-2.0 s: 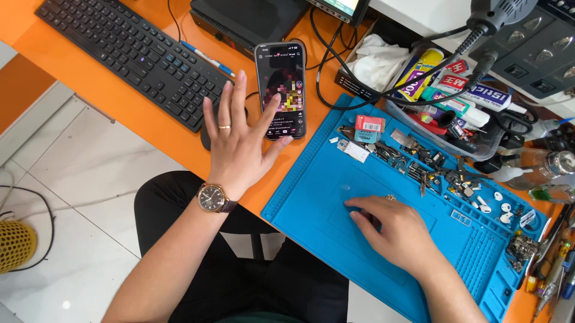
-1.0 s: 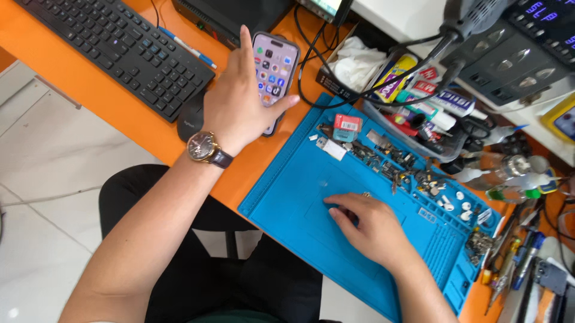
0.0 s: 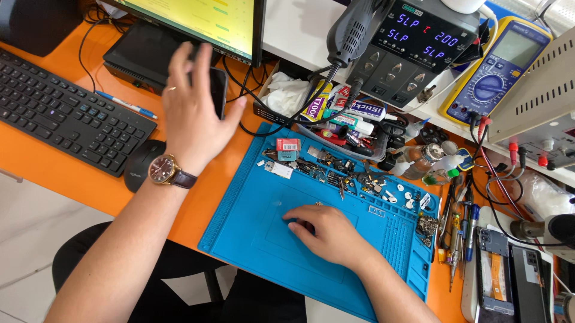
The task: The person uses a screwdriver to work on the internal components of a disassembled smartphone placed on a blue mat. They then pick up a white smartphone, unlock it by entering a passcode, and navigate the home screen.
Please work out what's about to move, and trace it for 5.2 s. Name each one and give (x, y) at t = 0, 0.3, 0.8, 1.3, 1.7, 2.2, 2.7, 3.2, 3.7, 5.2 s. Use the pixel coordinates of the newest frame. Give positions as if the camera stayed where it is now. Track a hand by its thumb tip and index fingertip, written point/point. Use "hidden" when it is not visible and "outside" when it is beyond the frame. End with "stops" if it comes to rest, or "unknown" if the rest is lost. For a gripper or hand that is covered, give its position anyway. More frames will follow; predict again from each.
white smartphone: hidden hidden (311, 23) (268, 61) (307, 180) (316, 193) (315, 196) (315, 197) (315, 200) (319, 187)
left hand: (245, 97)/(207, 48) (279, 75)/(285, 72) (306, 19)/(313, 37) (247, 82)/(261, 80) (289, 147)/(281, 164) (295, 159)/(295, 182) (292, 159)/(288, 182) (292, 163)/(289, 184) (292, 170)/(293, 189) (312, 183)/(333, 142)
right hand: (291, 226)/(282, 218) (293, 226)/(284, 218) (295, 228)/(285, 220) (294, 227)/(284, 218) (376, 194)/(345, 175) (320, 218)/(327, 200) (320, 226)/(326, 206) (318, 226)/(324, 207) (316, 225)/(320, 207) (338, 212)/(332, 174)

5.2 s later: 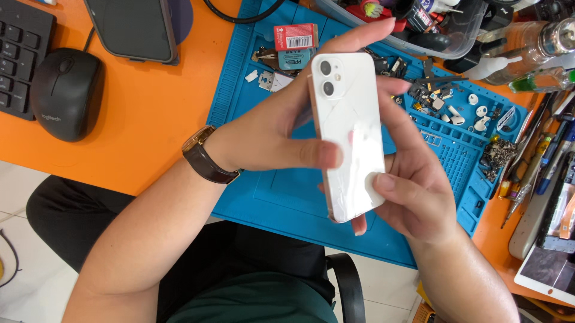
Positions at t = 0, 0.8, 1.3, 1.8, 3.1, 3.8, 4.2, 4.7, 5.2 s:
white smartphone: (348, 135) (306, 104) (306, 104) (311, 106) (326, 104) (327, 125) (365, 107) (382, 101) (370, 129)
left hand: (337, 151)/(384, 35) (292, 64)/(312, 29) (315, 66)/(316, 35) (315, 66)/(329, 30) (348, 98)/(336, 49) (361, 119)/(344, 58) (337, 82)/(360, 17) (363, 75)/(386, 23) (343, 96)/(351, 99)
right hand: (380, 181)/(368, 97) (335, 171)/(341, 162) (336, 167)/(339, 166) (336, 165)/(338, 167) (327, 161)/(332, 152) (311, 165)/(340, 113) (370, 146)/(392, 85) (341, 158)/(411, 72) (388, 159)/(395, 82)

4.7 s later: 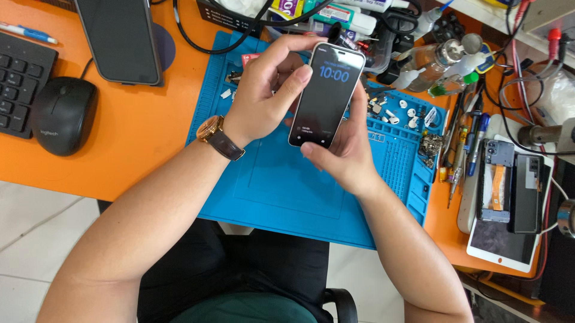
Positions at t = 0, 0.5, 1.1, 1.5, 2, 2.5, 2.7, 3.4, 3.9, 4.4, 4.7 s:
white smartphone: (326, 96) (319, 116) (310, 121) (310, 123) (311, 124) (311, 126) (311, 125) (307, 122) stops
left hand: (306, 74)/(320, 42) (293, 86)/(304, 96) (286, 78)/(278, 109) (286, 78)/(277, 110) (287, 79)/(278, 110) (288, 82)/(283, 109) (290, 81)/(286, 106) (287, 68)/(281, 103) (287, 74)/(286, 102) (289, 72)/(283, 106) (289, 73)/(279, 107)
right hand: (303, 145)/(345, 76) (334, 135)/(335, 85) (317, 147)/(320, 96) (318, 152)/(318, 102) (318, 154)/(316, 107) (321, 145)/(311, 111) (327, 141)/(312, 100) (312, 161)/(314, 96) (297, 166)/(318, 95) (325, 143)/(315, 93) (316, 150)/(316, 97)

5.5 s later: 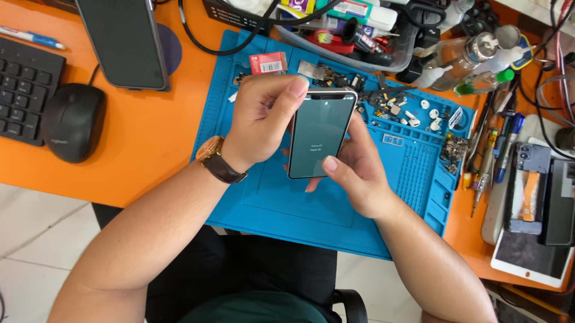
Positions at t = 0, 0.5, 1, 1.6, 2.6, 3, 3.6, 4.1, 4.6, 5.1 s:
white smartphone: (320, 134) (325, 130) (336, 125) (332, 130) (336, 135) (334, 136) (332, 136) (325, 133) (318, 139) (319, 146)
left hand: (296, 84)/(279, 118) (302, 95)/(296, 116) (309, 106)/(307, 123) (305, 109)/(302, 124) (315, 117)/(310, 140) (314, 125)/(314, 138) (311, 122)/(311, 135) (306, 99)/(314, 113) (301, 99)/(316, 104) (310, 105)/(331, 113)
right hand: (323, 161)/(318, 109) (334, 156)/(331, 101) (340, 154)/(381, 71) (338, 155)/(375, 72) (326, 144)/(362, 75) (323, 146)/(358, 76) (328, 149)/(359, 77) (329, 154)/(361, 79) (339, 146)/(344, 85) (342, 140)/(322, 100)

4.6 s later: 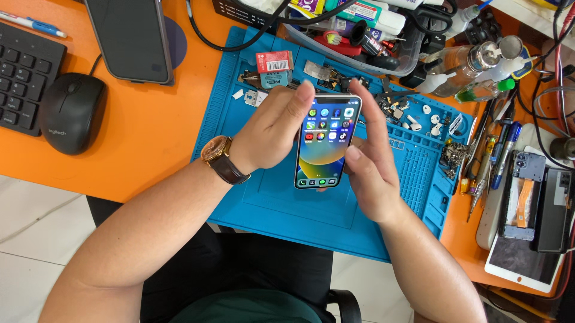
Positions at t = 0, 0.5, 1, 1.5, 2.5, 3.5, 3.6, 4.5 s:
white smartphone: (326, 141) (327, 148) (318, 133) (321, 132) (312, 125) (304, 116) (303, 119) (333, 156)
left hand: (313, 101)/(324, 107) (322, 108)/(339, 116) (295, 84)/(310, 91) (297, 97)/(306, 68) (271, 70)/(287, 118) (287, 97)/(267, 67) (284, 104)/(263, 72) (300, 108)/(308, 107)
right hand: (349, 150)/(354, 88) (352, 144)/(331, 103) (306, 179)/(363, 88) (320, 164)/(361, 87) (338, 147)/(355, 110) (323, 156)/(346, 104) (323, 159)/(343, 109) (388, 143)/(298, 149)

